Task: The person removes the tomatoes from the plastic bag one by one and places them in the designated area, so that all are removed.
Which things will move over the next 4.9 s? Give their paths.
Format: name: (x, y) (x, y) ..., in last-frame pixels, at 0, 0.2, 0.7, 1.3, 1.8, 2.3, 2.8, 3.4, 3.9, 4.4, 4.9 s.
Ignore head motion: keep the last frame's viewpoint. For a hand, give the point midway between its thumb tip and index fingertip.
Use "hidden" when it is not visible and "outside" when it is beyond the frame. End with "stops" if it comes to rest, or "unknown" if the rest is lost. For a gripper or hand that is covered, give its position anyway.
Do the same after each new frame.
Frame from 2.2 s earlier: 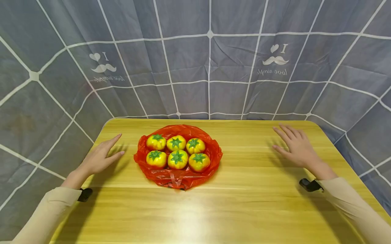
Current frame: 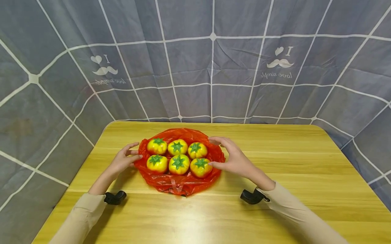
right hand: (207, 152) (203, 156) (202, 160) (201, 163) (201, 165) (200, 167) (200, 168) (199, 169) (200, 168) (201, 167) (202, 166)

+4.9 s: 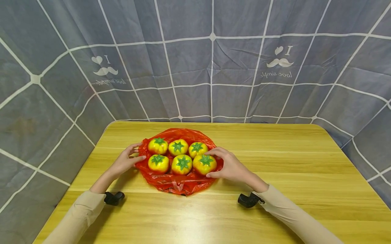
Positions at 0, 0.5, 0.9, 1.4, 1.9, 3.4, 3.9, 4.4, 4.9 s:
yellow-red tomato with green top: (205, 164) (206, 163) (209, 161) (216, 156) (226, 153) (242, 149) (239, 151) (236, 153) (236, 153)
right hand: (203, 165) (204, 165) (208, 162) (215, 157) (226, 154) (242, 150) (238, 152) (236, 154) (235, 154)

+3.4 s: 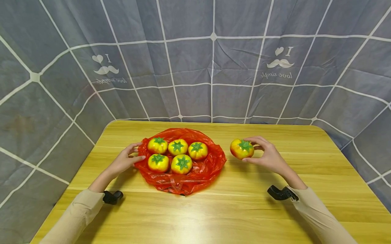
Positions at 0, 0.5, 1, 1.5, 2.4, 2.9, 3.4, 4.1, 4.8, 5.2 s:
yellow-red tomato with green top: (242, 149) (238, 152) stops
right hand: (242, 150) (238, 153) (236, 154) (235, 154) (237, 151) (238, 150) (237, 148) (231, 144) (215, 137) (206, 135)

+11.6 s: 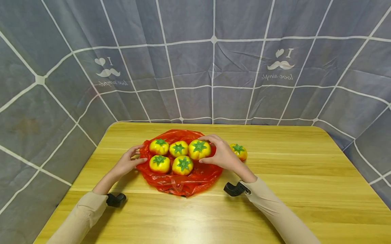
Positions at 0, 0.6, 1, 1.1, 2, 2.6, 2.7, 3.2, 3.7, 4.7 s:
yellow-red tomato with green top: (200, 150) (207, 147) (215, 146) (218, 146) (233, 146) (244, 145) (246, 145) (251, 146) (255, 149) (260, 155)
right hand: (197, 150) (204, 148) (213, 147) (215, 147) (231, 148) (243, 146) (244, 146) (249, 147) (253, 149) (258, 155)

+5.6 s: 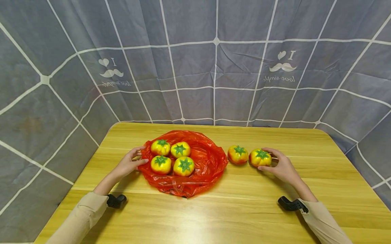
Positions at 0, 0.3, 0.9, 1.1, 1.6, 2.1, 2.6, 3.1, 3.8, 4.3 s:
right hand: (259, 159) (259, 159) (259, 158) (259, 158) (260, 157) (261, 155) (258, 153) (251, 152) (236, 153) (224, 153)

